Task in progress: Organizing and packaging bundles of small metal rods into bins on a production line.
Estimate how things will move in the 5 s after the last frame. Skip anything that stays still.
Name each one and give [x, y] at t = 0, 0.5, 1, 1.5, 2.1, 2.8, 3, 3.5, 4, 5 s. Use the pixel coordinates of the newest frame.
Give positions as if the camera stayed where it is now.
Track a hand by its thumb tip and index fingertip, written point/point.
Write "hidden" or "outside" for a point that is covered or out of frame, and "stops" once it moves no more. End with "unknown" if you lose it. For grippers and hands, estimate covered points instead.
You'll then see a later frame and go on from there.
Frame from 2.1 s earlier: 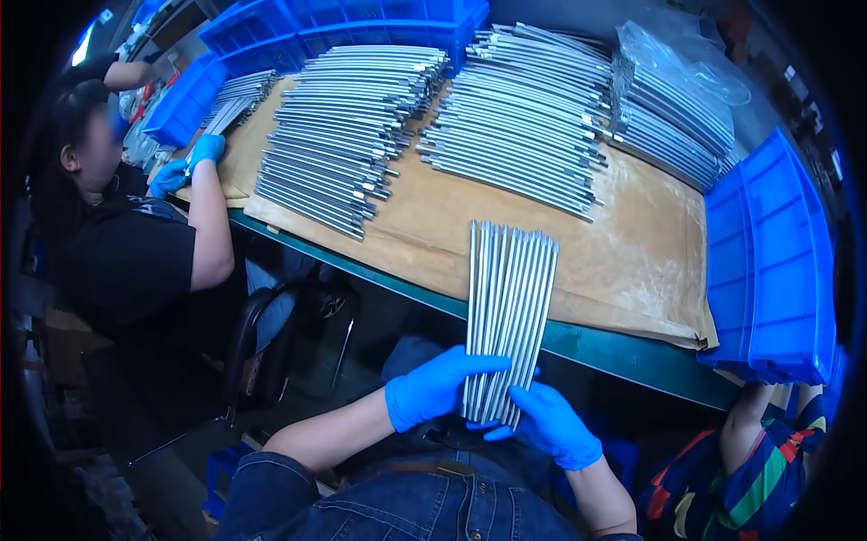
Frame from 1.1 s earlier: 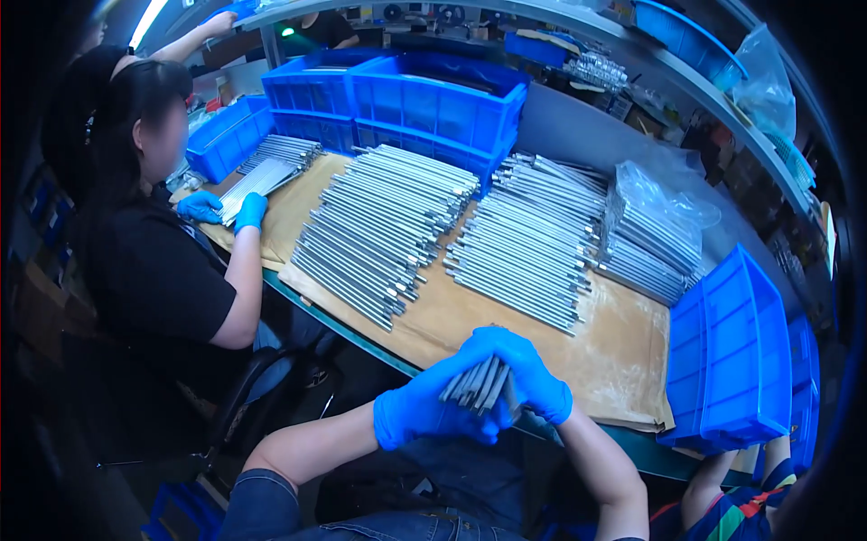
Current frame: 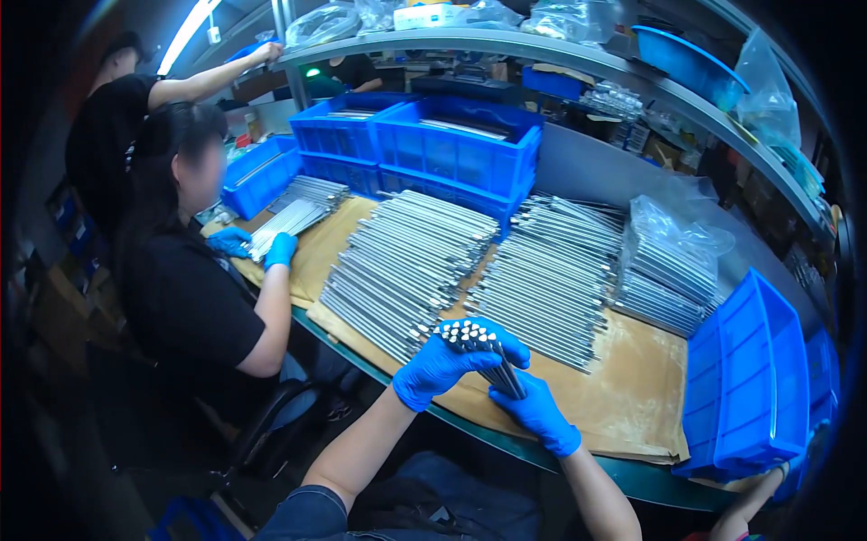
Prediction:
bundle of metal rods: [488, 356] [494, 346] [509, 343] [512, 340] [497, 348] [502, 348] [539, 315] [824, 303] [770, 393] hidden
left hand: [502, 361]/[517, 344] [504, 345]/[526, 327] [529, 337]/[550, 302] [537, 334]/[553, 292] [506, 356]/[543, 307] [527, 377]/[541, 359] [525, 335]/[534, 321] [528, 392]/[533, 383] [590, 461]/[606, 434] [594, 461]/[609, 435]
right hand: [493, 395]/[493, 381] [492, 391]/[495, 380] [494, 389]/[498, 376] [496, 386]/[498, 373] [491, 393]/[493, 376] [489, 375]/[500, 343] [538, 348]/[547, 333] [811, 306]/[817, 301] [759, 400]/[762, 397] [678, 395]/[696, 376]

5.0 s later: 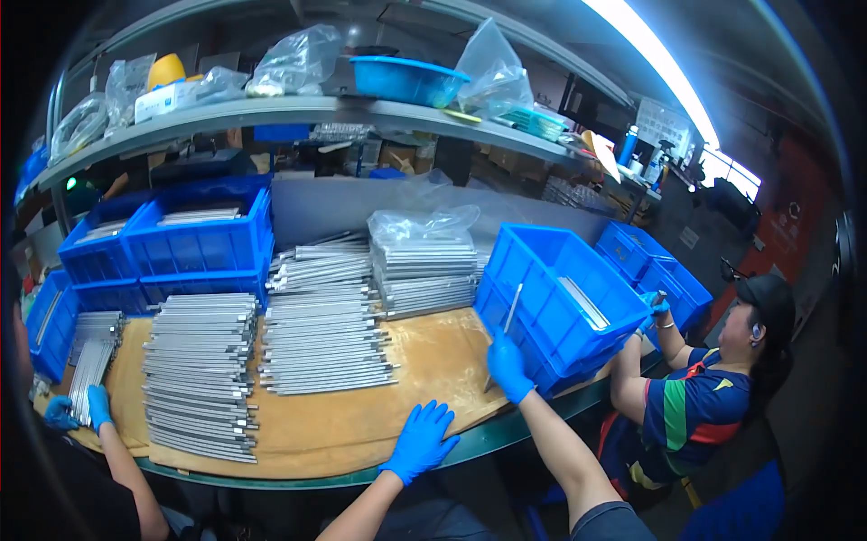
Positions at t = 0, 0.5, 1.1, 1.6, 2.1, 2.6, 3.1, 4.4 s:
bundle of metal rods: hidden hidden [325, 384] [320, 385] [312, 381] [318, 389] [337, 396] [405, 378]
left hand: [457, 441]/[452, 415] [459, 434]/[452, 411] [412, 414]/[400, 395] [327, 402]/[306, 377] [330, 406]/[316, 389] [342, 422]/[335, 412] [338, 410]/[331, 401] [440, 385]/[449, 366]
right hand: [488, 352]/[494, 329] [575, 276]/[570, 258] [413, 348]/[406, 335] [357, 399]/[364, 370] [357, 401]/[355, 381] [353, 397]/[356, 384] [365, 421]/[372, 410] [382, 420]/[372, 408]

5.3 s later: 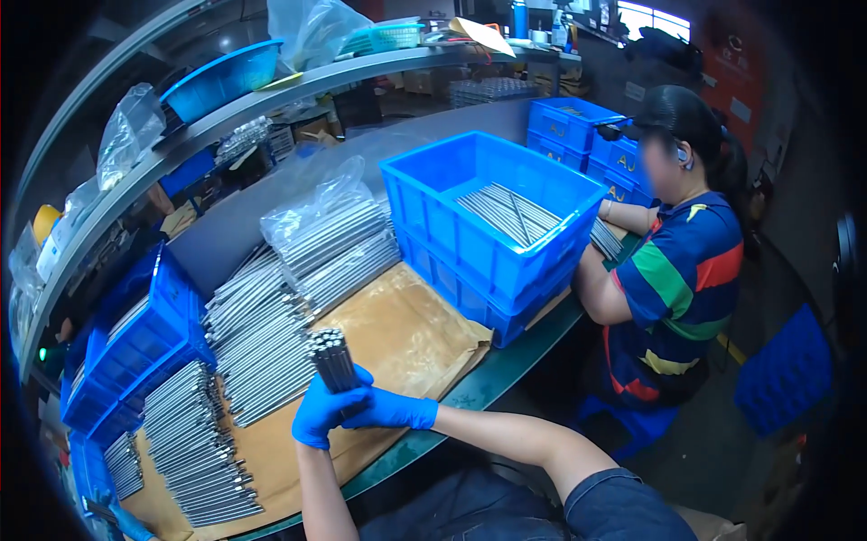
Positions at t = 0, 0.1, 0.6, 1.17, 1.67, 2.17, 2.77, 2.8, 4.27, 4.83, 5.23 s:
bundle of metal rods: [336, 369] [326, 372] [292, 408] [376, 454] [386, 474] stops
left hand: [366, 393]/[362, 378] [356, 401]/[354, 384] [316, 408]/[312, 397] [383, 452]/[395, 440] [404, 479]/[417, 471] [388, 495]/[404, 488] [392, 491]/[404, 483] [394, 491]/[404, 482] [389, 503]/[399, 490] stops
right hand: [344, 422]/[332, 409] [341, 429]/[326, 415] [339, 448]/[335, 441] [383, 484]/[385, 488] [413, 510]/[405, 512] [409, 510]/[403, 512] [433, 512]/[418, 502] [434, 512]/[418, 503] [441, 505]/[433, 500] stops

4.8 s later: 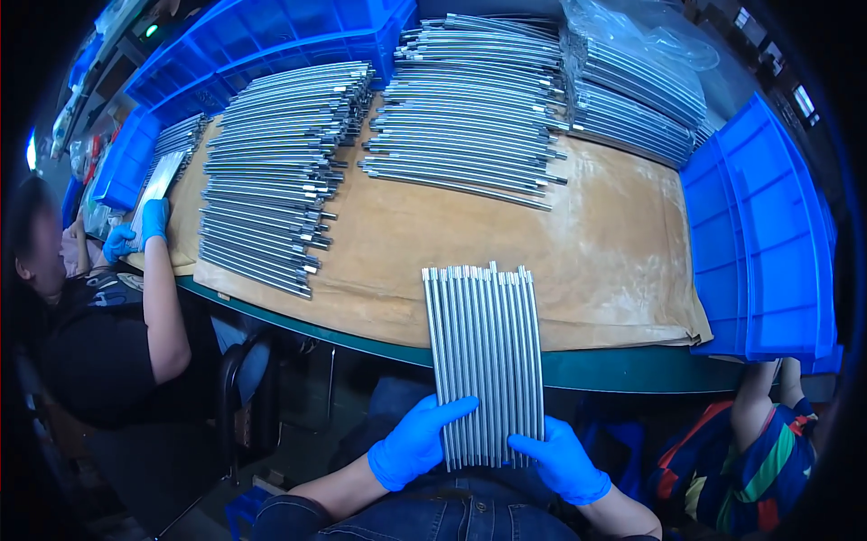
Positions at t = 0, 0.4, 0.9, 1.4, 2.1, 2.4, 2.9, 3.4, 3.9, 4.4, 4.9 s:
left hand: [472, 404]/[487, 392] [470, 404]/[483, 392] [470, 403]/[484, 392] [472, 406]/[484, 392] [467, 409]/[478, 395] [471, 403]/[483, 394] [469, 389]/[482, 382] [453, 385]/[474, 379] [464, 407]/[476, 388] [455, 405]/[473, 391] [486, 402]/[490, 381]
right hand: [512, 443]/[505, 422] [512, 442]/[503, 421] [507, 436]/[504, 414] [507, 444]/[507, 419] [507, 443]/[503, 423] [534, 430]/[490, 418] [536, 437]/[471, 421] [534, 436]/[471, 413] unknown

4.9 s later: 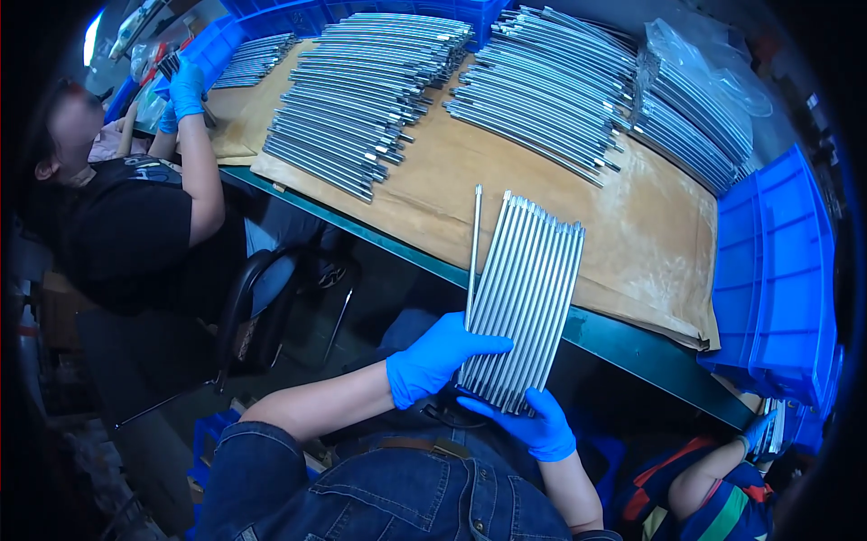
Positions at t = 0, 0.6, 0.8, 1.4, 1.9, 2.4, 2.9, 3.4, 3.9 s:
bundle of metal rods: [523, 302] [510, 298] [510, 299] [511, 299] [514, 300] [519, 311] [515, 312] [557, 186] [554, 173]
left hand: [509, 340]/[514, 327] [487, 333]/[502, 328] [485, 335]/[502, 328] [485, 337]/[498, 328] [495, 345]/[506, 335] [511, 358]/[520, 347] [518, 268]/[553, 274] [599, 225]/[607, 190] [571, 193]/[572, 163]
right hand: [533, 389]/[500, 348] [518, 389]/[498, 367] [523, 387]/[504, 371] [502, 395]/[501, 372] [514, 389]/[500, 371] [520, 374]/[485, 359] [498, 414]/[492, 415] [529, 250]/[533, 221] [823, 281]/[825, 284]

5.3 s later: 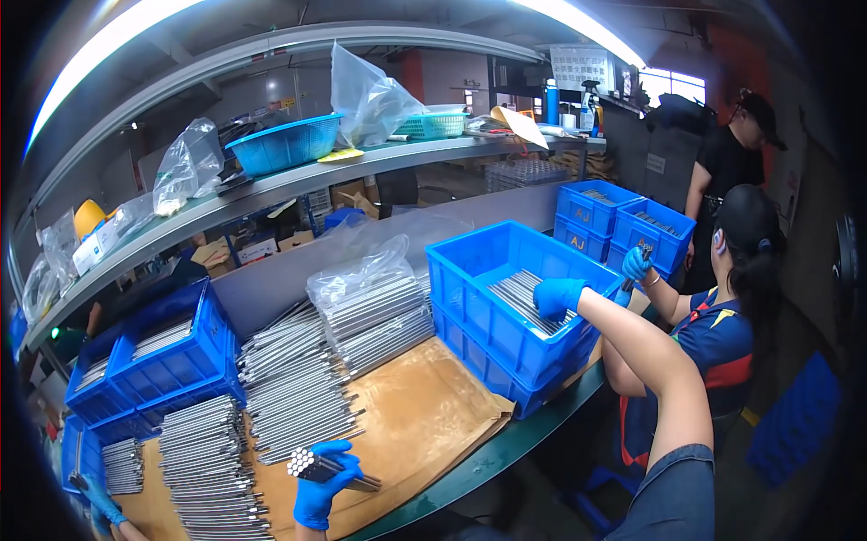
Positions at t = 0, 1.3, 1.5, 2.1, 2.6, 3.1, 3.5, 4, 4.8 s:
bundle of metal rods: [329, 472] [450, 248] [515, 259] [543, 294] hidden hidden hidden hidden hidden
left hand: [358, 471]/[348, 454] [292, 462]/[279, 445] [317, 500]/[309, 491] [317, 503]/[313, 497] [314, 504]/[311, 500] [318, 498]/[315, 492] [319, 499]/[315, 493] [328, 499]/[321, 490] [347, 487]/[334, 470]
right hand: [542, 310]/[539, 305] [473, 266]/[473, 258] [527, 274]/[526, 262] [557, 317]/[562, 306] [522, 320]/[510, 311] [343, 449]/[326, 422] [318, 435]/[323, 411] [324, 448]/[335, 428] [340, 461]/[339, 445]

